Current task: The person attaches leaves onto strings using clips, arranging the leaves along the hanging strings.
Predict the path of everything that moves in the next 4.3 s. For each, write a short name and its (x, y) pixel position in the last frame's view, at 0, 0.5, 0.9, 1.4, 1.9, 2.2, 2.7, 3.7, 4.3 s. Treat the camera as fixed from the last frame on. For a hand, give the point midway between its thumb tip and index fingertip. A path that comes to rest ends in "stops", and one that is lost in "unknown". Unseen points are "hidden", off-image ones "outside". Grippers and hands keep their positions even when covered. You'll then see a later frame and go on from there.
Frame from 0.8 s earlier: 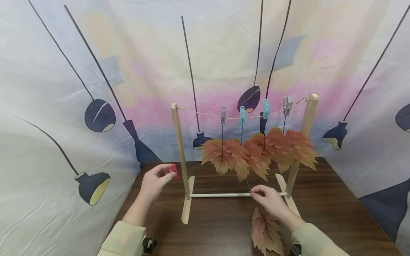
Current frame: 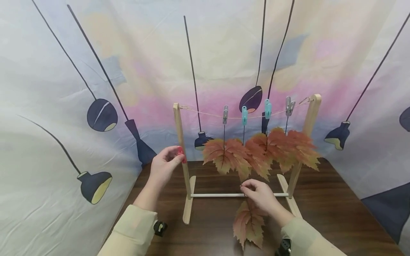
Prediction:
red plastic clip: (182, 154) (187, 138) (189, 123) (191, 108) (192, 101) (195, 101) (201, 108) (202, 110) (203, 111)
orange-red maple leaf: (249, 223) (234, 213) (225, 198) (217, 181) (214, 169) (210, 163) (206, 157) (205, 153) (204, 152)
left hand: (177, 153) (181, 136) (184, 121) (188, 105) (188, 99) (191, 96) (198, 101) (199, 102) (201, 104)
right hand: (236, 189) (227, 181) (219, 168) (211, 150) (207, 139) (204, 135) (199, 128) (197, 122) (197, 125)

